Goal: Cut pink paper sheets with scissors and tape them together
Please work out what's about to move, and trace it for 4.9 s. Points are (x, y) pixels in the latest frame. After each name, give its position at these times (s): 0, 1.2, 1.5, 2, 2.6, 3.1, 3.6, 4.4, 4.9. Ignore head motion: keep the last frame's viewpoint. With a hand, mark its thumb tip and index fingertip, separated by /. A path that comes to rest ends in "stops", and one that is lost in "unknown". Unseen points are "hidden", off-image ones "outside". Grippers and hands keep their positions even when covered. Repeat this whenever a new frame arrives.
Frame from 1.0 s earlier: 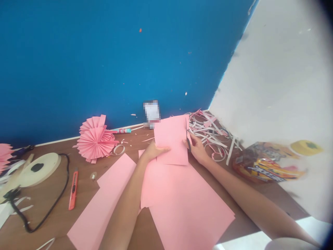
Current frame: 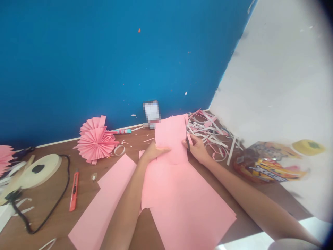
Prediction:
black-handled scissors: (187, 140) (189, 139) (189, 139) (188, 138) (180, 143) (172, 151) (164, 159) (169, 139) (163, 139)
small trimmed pink paper sheet: (171, 140) (173, 140) (173, 141) (166, 134) (119, 132) (119, 142) (123, 147) stops
pink paper half sheet: (168, 183) (168, 183) (168, 183) (168, 183) (168, 183) (168, 183) (168, 183) (168, 183) (156, 176)
thin pink paper strip: hidden hidden hidden hidden (184, 137) (177, 144) (171, 148) (151, 133) (156, 136)
left hand: (171, 149)/(169, 141) (172, 151)/(170, 140) (172, 151)/(170, 141) (166, 144)/(165, 137) (128, 130)/(142, 125) (149, 131)/(155, 126) (171, 146)/(173, 137) (150, 133)/(151, 131) (160, 138)/(160, 140)
right hand: (184, 142)/(186, 144) (184, 141)/(185, 140) (184, 142)/(187, 141) (184, 140)/(183, 137) (180, 143)/(179, 140) (180, 153)/(178, 152) (178, 160)/(177, 162) (179, 138)/(179, 133) (161, 153)/(158, 145)

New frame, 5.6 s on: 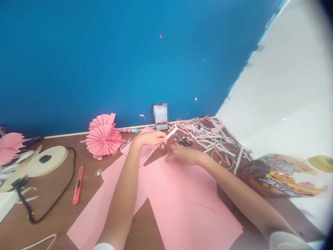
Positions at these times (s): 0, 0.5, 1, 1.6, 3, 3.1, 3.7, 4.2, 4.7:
pink paper half sheet: (188, 181) (185, 183) (174, 175) (174, 172) stops
thin pink paper strip: (164, 140) (165, 140) (165, 141) (169, 141) (169, 144) (170, 141) (152, 142) (138, 142) (137, 144)
right hand: (180, 157)/(168, 162) (174, 171)/(171, 167) (165, 177)/(156, 170) (171, 140)/(171, 142) (184, 144)/(182, 146) (184, 141)/(182, 143) (209, 144)/(208, 141) (207, 146)/(204, 143) (217, 152)/(211, 149)

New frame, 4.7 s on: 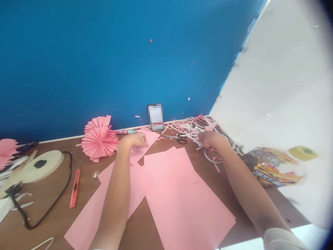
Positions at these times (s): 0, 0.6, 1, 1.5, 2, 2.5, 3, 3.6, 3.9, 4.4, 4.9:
thin white tape roll: (213, 153) (214, 149) (210, 135) (193, 117) (185, 118) (185, 121) (174, 125) (172, 127) (173, 126) (174, 125) (198, 122)
left hand: (150, 147)/(146, 144) (172, 164)/(166, 158) (174, 145)/(164, 148) (172, 139)/(171, 139) (179, 138)/(180, 136) (184, 134)/(183, 140) (168, 125)/(167, 131) (174, 124)/(175, 133) (175, 122)/(179, 125) (175, 123)/(178, 121) (155, 118)/(156, 113)
right hand: (211, 149)/(205, 147) (207, 148)/(201, 142) (210, 137)/(204, 129) (197, 118)/(192, 121) (192, 122)/(186, 120) (186, 121)/(182, 116) (181, 127)/(176, 127) (174, 130)/(174, 131) (175, 129)/(175, 132) (175, 129)/(175, 133) (202, 123)/(196, 122)

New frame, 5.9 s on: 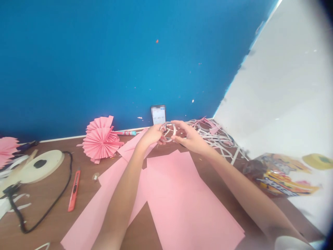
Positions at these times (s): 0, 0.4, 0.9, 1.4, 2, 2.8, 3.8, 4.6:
thin white tape roll: (168, 132) (170, 137) (168, 136) (166, 132) (169, 136) (166, 144) (172, 134) (176, 140)
left hand: (166, 130)/(168, 129) (165, 133)/(167, 134) (168, 133)/(166, 139) (166, 134)/(164, 140) (169, 136)/(177, 124) (166, 137)/(172, 137) (166, 135)/(171, 128) (162, 137)/(161, 142)
right hand: (173, 137)/(170, 124) (174, 132)/(170, 127) (176, 129)/(172, 126) (173, 132)/(173, 129) (174, 133)/(175, 133) (173, 137)/(170, 138) (174, 134)/(172, 134) (173, 140)/(172, 142)

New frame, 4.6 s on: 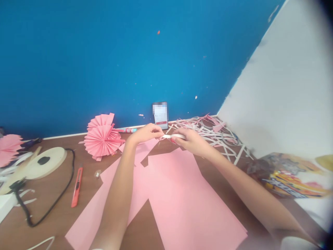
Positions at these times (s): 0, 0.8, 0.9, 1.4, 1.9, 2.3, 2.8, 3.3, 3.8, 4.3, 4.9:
thin white tape roll: (178, 138) (184, 148) (184, 150) (192, 150) (201, 150) (198, 151) (199, 150) (201, 151) (201, 153) stops
left hand: (164, 136)/(163, 140) (153, 145)/(152, 146) (153, 147)/(152, 147) (150, 149)/(149, 150) (151, 149)/(150, 149) (148, 155)/(148, 153) (148, 156)/(148, 150) (150, 160)/(150, 153) stops
right hand: (175, 139)/(174, 140) (181, 145)/(177, 150) (181, 148)/(178, 151) (188, 144)/(183, 147) (196, 144)/(192, 149) (194, 148)/(189, 153) (197, 146)/(192, 151) (197, 148)/(192, 151) stops

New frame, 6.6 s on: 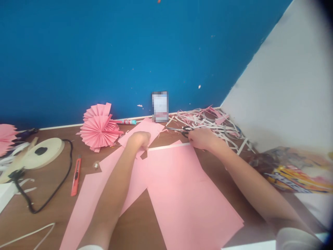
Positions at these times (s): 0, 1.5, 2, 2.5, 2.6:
pink paper half sheet: (173, 166) (171, 152) (168, 152) (169, 159) (171, 160)
thin white tape roll: (199, 143) (192, 129) (192, 128) (196, 124) (206, 115)
left hand: (146, 150)/(147, 145) (183, 129)/(181, 133) (184, 128)/(182, 132) (185, 135)/(183, 138) (186, 136)/(186, 139)
right hand: (197, 141)/(194, 143) (187, 129)/(185, 129) (186, 128)/(185, 129) (194, 121)/(193, 124) (200, 114)/(197, 116)

